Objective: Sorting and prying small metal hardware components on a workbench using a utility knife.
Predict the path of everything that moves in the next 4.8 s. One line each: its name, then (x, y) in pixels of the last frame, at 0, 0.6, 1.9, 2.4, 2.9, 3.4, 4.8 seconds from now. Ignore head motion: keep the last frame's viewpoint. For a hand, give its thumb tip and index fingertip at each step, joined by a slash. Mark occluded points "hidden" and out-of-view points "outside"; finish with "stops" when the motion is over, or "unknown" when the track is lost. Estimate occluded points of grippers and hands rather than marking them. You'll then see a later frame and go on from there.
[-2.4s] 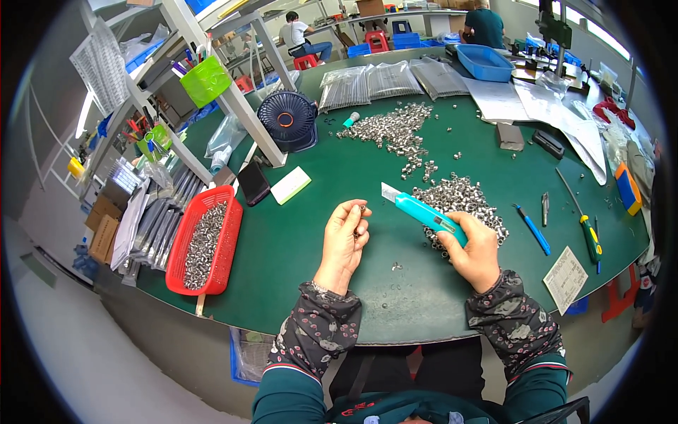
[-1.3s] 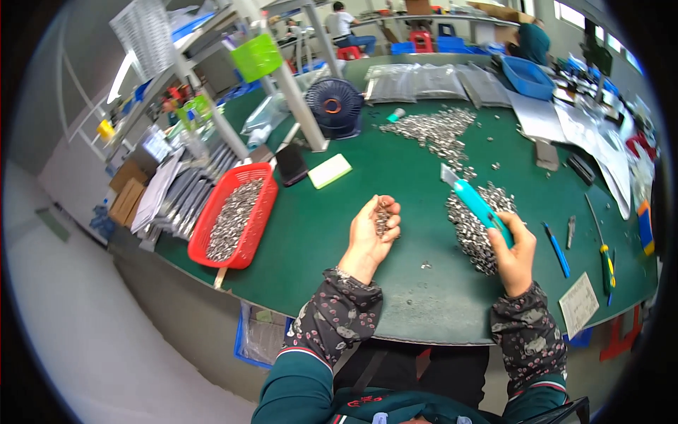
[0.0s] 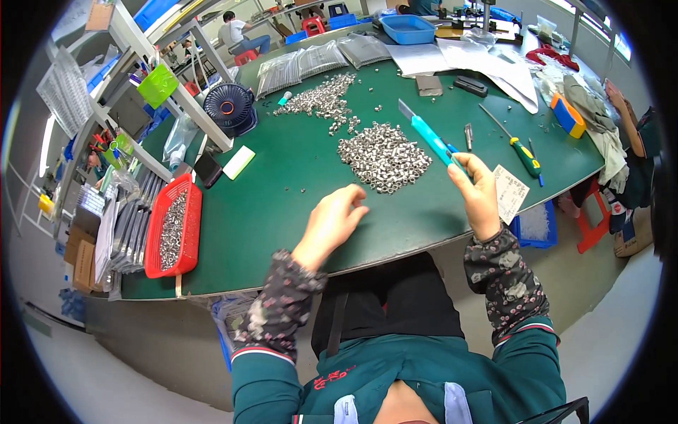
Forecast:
teal utility knife: (434, 141) (430, 160) (350, 186) (350, 188) (348, 181) stops
left hand: (364, 211)/(361, 198) (380, 193)/(377, 189) (297, 177)/(301, 175) (301, 178)/(306, 181) (296, 175)/(303, 177) stops
right hand: (449, 168)/(449, 161) (442, 185)/(443, 181) (364, 197)/(367, 185) (363, 198)/(365, 190) (365, 191)/(368, 177) (364, 194)/(368, 183) (365, 191)/(369, 176)

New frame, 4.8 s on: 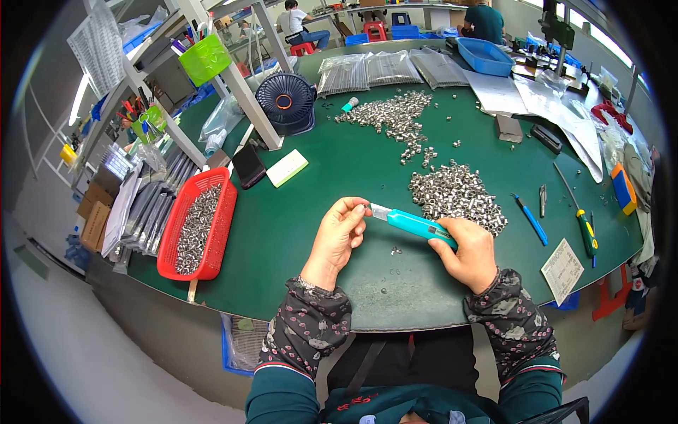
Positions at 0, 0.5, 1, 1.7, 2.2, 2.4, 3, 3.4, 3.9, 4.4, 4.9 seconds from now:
teal utility knife: (417, 226) (417, 225) (419, 225) (418, 228) (415, 232) (415, 230) (416, 227) (426, 211) (450, 184) (443, 186) (427, 217)
left hand: (360, 206)/(364, 203) (369, 211)/(368, 203) (370, 213)/(368, 203) (362, 208)/(367, 199) (362, 208)/(367, 206) (362, 209)/(368, 207) (362, 206)/(369, 211) (355, 203)/(365, 217) (408, 228)/(405, 226) (427, 233)/(420, 228) (362, 205)/(367, 202)
right hand: (433, 241)/(441, 226) (434, 241)/(440, 226) (433, 240)/(439, 227) (432, 243)/(434, 233) (429, 246)/(429, 240) (431, 244)/(433, 234) (433, 242)/(441, 226) (445, 230)/(453, 211) (467, 208)/(474, 188) (461, 211)/(468, 189) (444, 233)/(446, 216)

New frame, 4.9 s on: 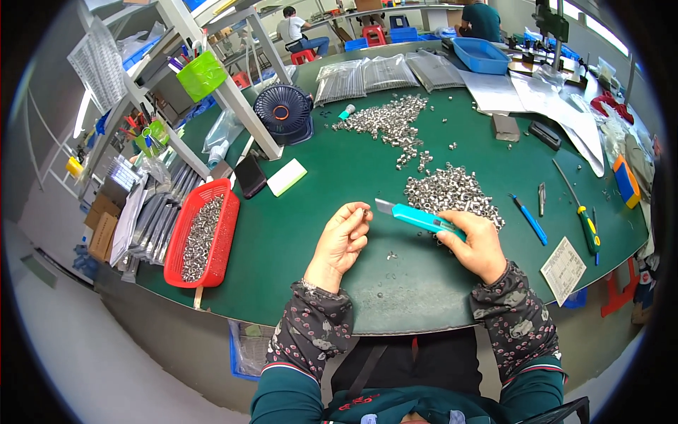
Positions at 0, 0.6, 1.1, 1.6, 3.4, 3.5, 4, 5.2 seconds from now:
teal utility knife: (423, 219) (416, 229) (415, 228) (414, 230) (419, 219) (418, 219) (416, 230) (416, 228)

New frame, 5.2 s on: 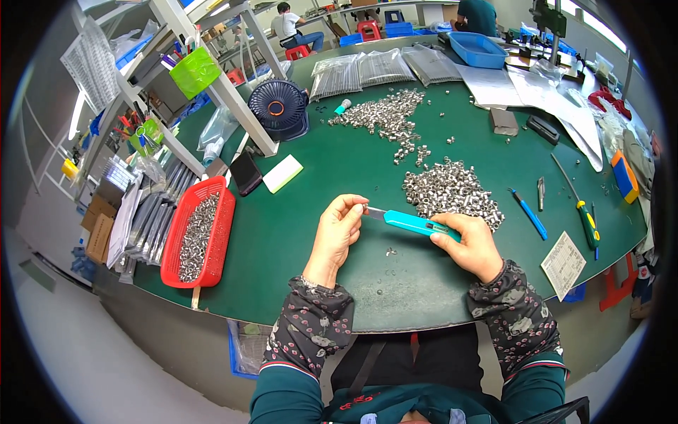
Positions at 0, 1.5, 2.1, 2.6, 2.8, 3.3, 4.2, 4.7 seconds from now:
teal utility knife: (415, 224) (422, 211) (415, 223) (415, 223) (414, 223) (414, 225) (415, 227) (421, 218)
small metal ring: (364, 207) (362, 204) (366, 205) (366, 207) (365, 208) (364, 212) (369, 230) (365, 207)
left hand: (360, 205)/(364, 201) (355, 202)/(359, 198) (359, 202)/(365, 200) (359, 200)/(366, 206) (358, 199)/(366, 208) (358, 197)/(365, 214) (371, 220)/(366, 232) (356, 200)/(365, 209)
right hand: (434, 238)/(435, 219) (439, 229)/(442, 210) (433, 236)/(431, 224) (434, 235)/(435, 220) (434, 236)/(436, 219) (434, 237)/(435, 220) (445, 237)/(442, 215) (444, 233)/(448, 213)

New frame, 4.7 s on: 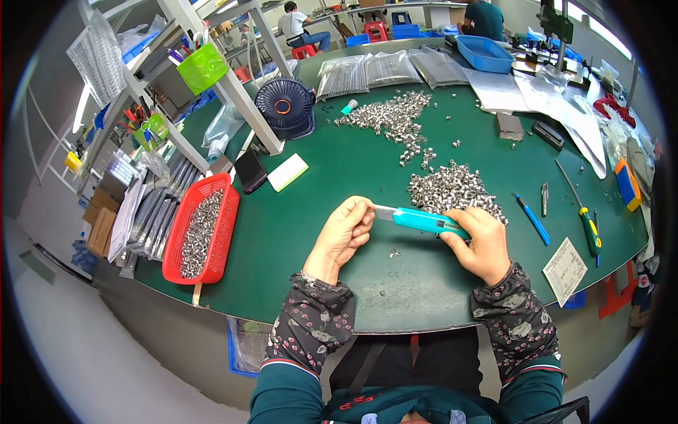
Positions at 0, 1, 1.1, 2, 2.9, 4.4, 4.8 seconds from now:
teal utility knife: (425, 220) (422, 221) (420, 223) (425, 215) (421, 224) (440, 193) (425, 216)
left hand: (361, 201)/(370, 210) (356, 198)/(368, 196) (355, 197)/(367, 197) (356, 197)/(366, 199) (369, 204)/(373, 200) (433, 237)/(429, 231) (364, 204)/(370, 199)
right hand: (448, 236)/(452, 217) (439, 236)/(443, 220) (437, 239)/(440, 223) (442, 232)/(448, 216) (436, 242)/(439, 231) (453, 215)/(461, 198) (441, 232)/(447, 216)

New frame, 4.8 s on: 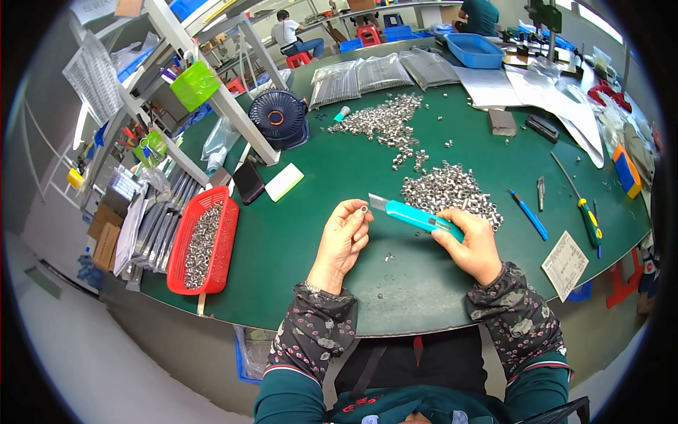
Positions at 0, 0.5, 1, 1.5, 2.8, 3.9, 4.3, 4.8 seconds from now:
left hand: (358, 210)/(364, 204) (358, 206)/(365, 204) (358, 207)/(366, 213) (355, 203)/(366, 209) (356, 204)/(364, 218) (355, 202)/(362, 224) (356, 203)/(362, 206) (353, 204)/(362, 205)
right hand: (435, 233)/(440, 217) (431, 241)/(433, 227) (431, 243)/(434, 230) (436, 236)/(441, 219) (432, 242)/(437, 224) (438, 238)/(442, 220) (434, 240)/(437, 227) (438, 233)/(443, 217)

